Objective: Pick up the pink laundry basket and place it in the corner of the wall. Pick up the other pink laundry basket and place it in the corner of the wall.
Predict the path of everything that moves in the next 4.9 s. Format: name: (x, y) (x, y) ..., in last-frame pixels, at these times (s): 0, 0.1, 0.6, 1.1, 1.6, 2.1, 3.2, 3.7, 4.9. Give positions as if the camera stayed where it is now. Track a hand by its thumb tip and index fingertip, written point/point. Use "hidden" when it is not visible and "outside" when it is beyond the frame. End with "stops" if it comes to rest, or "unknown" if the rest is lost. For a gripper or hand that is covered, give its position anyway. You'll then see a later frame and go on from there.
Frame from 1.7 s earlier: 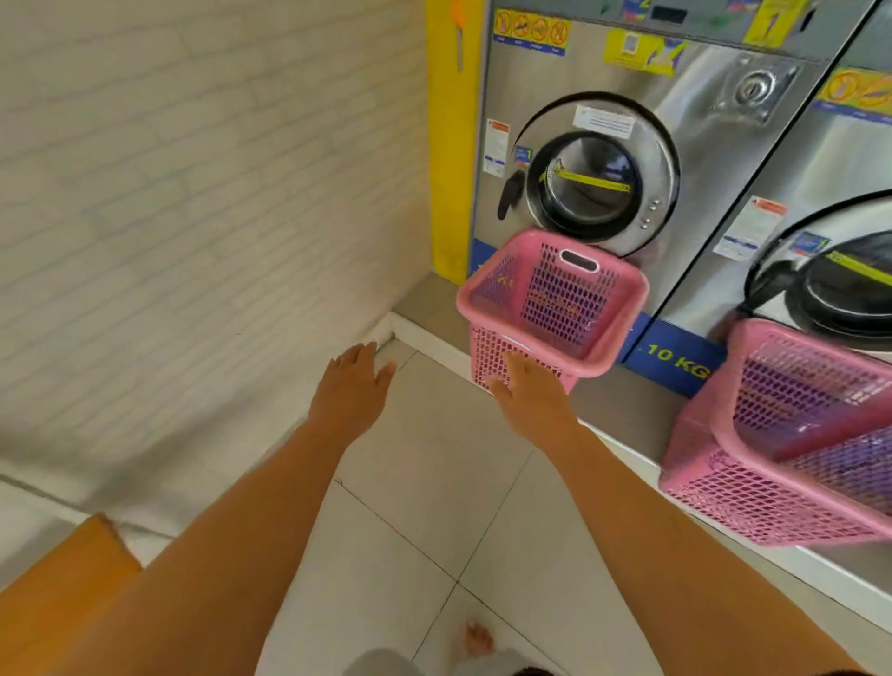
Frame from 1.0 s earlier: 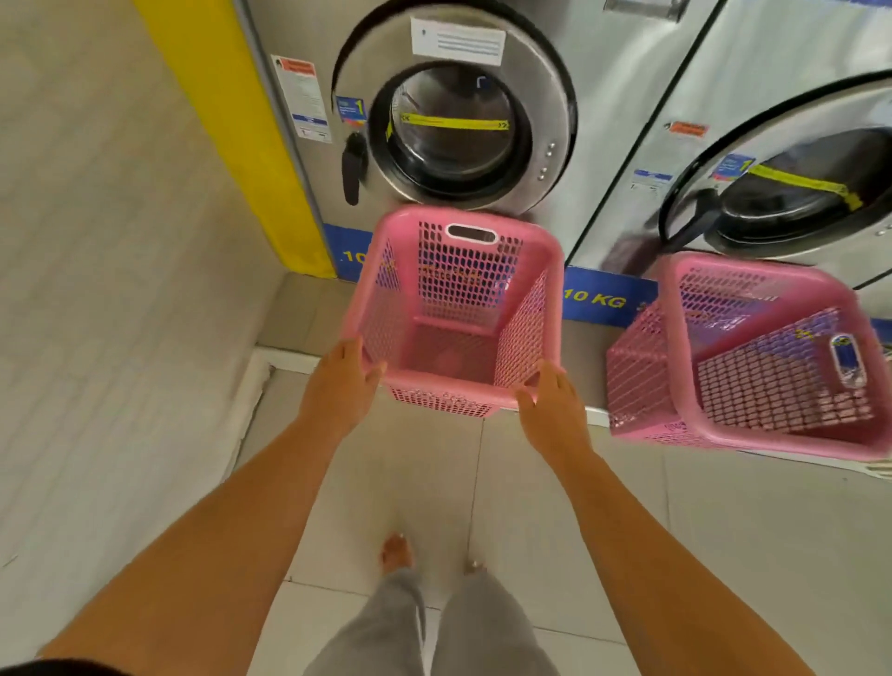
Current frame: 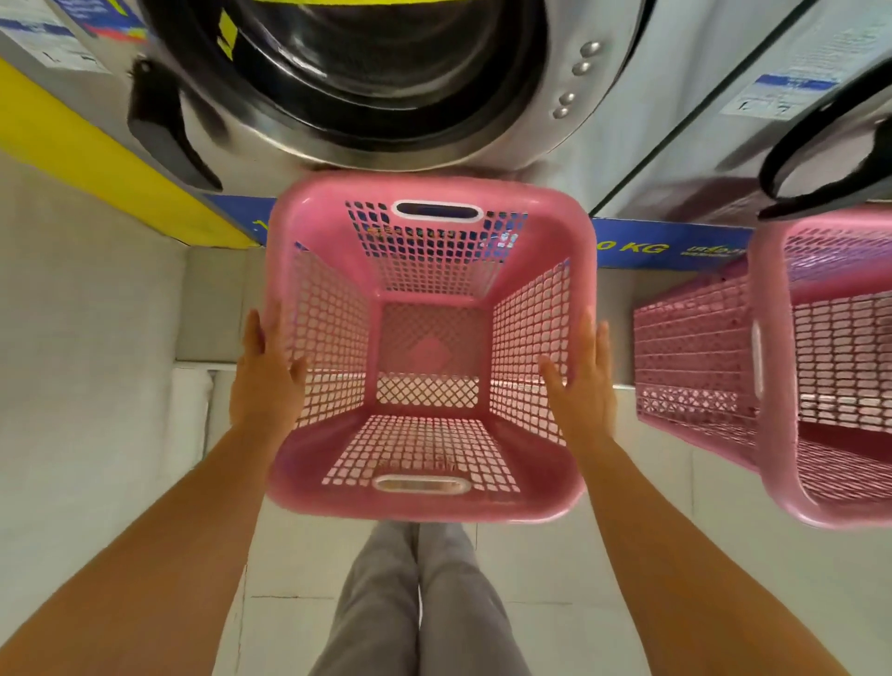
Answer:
pink laundry basket: (429, 348) (431, 350) (422, 371) (362, 425) (263, 567) outside (261, 652) (258, 635) (202, 642)
left hand: (302, 357)/(272, 299) (295, 357)/(276, 295) (262, 382)/(256, 319) (123, 571)/(73, 510) outside outside outside outside outside
right hand: (544, 356)/(589, 305) (554, 361)/(587, 304) (568, 398)/(578, 332) (506, 434)/(491, 361) (325, 608)/(239, 578) outside outside outside outside

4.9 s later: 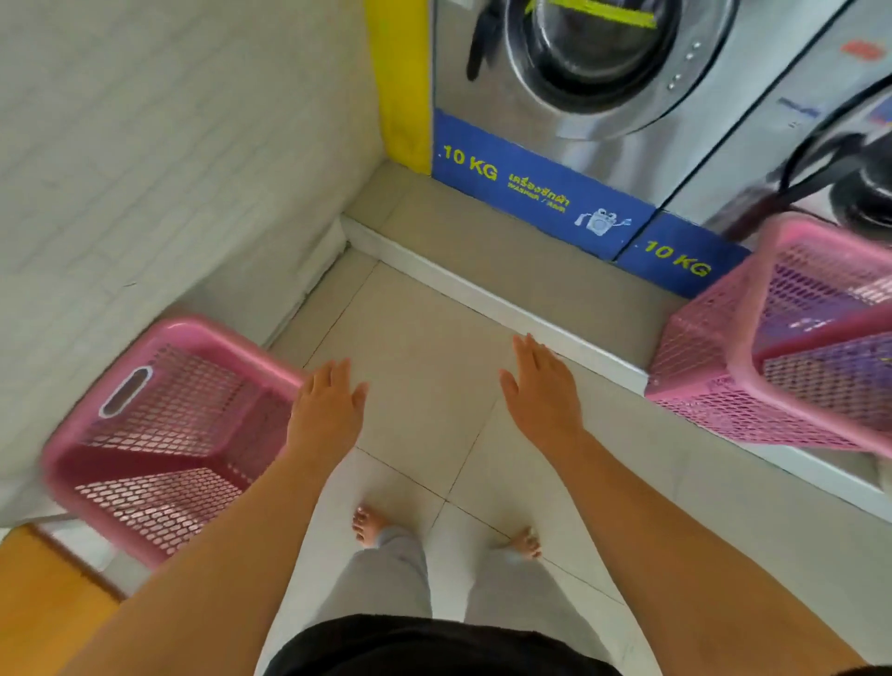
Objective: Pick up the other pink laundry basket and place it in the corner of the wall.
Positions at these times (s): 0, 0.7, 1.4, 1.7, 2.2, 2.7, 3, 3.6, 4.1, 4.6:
pink laundry basket: (787, 342) (787, 342) (787, 342) (787, 351) (785, 356) (763, 377) (685, 388) (470, 416) (188, 462) (149, 430)
left hand: (361, 385)/(342, 362) (725, 360)/(700, 330) (808, 308)/(777, 284) (780, 304)/(753, 268) (771, 297)/(788, 260) (746, 325)/(756, 284) (649, 372)/(653, 324) (361, 563)/(329, 512) outside outside
right hand: (506, 369)/(519, 335) (860, 440)/(887, 424) outside outside outside outside outside (643, 346)/(646, 291) (371, 323)/(332, 254) (196, 289)/(151, 244)

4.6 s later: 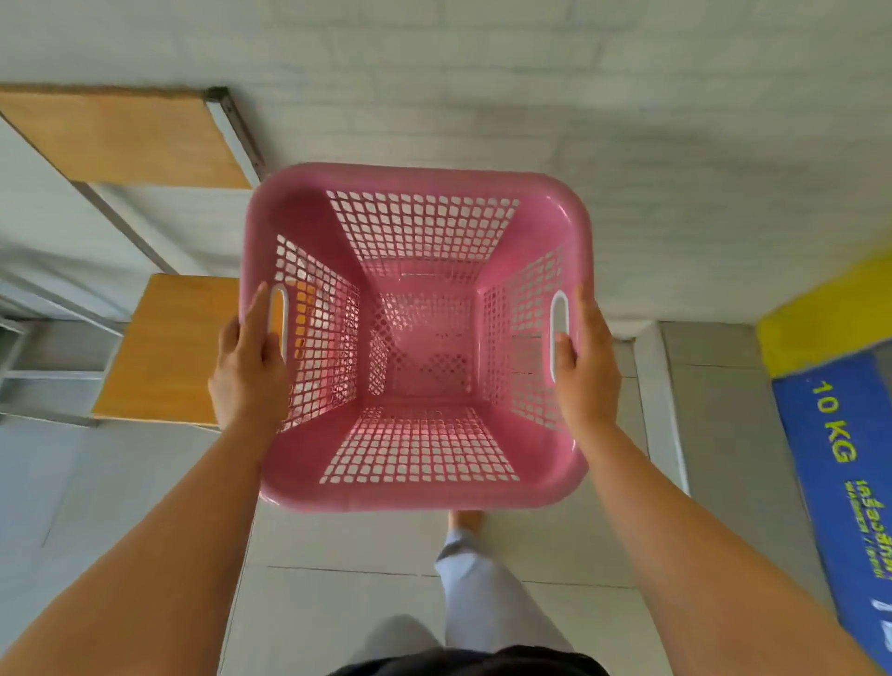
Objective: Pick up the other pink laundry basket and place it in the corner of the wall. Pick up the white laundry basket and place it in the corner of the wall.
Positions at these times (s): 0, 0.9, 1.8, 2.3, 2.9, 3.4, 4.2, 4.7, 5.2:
left hand: (270, 336)/(266, 286) (328, 313)/(331, 285) (363, 345)/(350, 326) (400, 398)/(396, 369) outside/(633, 643) outside unknown
right hand: (565, 328)/(583, 280) (503, 323)/(511, 291) (498, 357)/(518, 327) (545, 476)/(582, 451) outside outside unknown

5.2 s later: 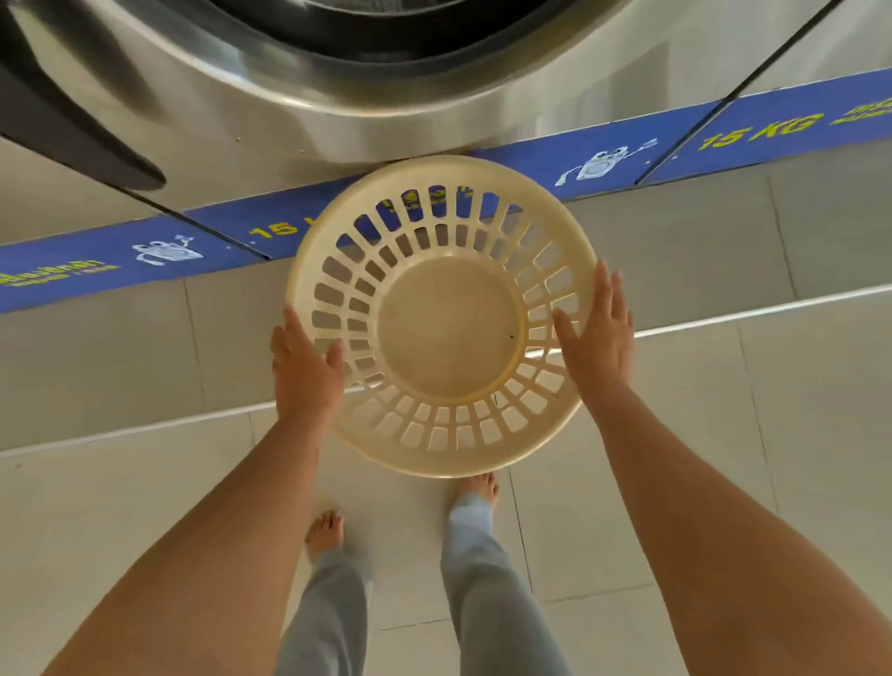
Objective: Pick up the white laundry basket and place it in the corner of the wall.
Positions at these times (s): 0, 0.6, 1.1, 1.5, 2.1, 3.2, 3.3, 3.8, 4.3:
round white laundry basket: (446, 316) (390, 369) (76, 575) outside outside outside outside outside outside
left hand: (336, 343)/(283, 307) (194, 415)/(173, 350) outside outside outside outside outside outside outside
right hand: (559, 308)/(605, 261) (560, 359)/(560, 291) (205, 533)/(129, 452) outside outside outside outside outside outside

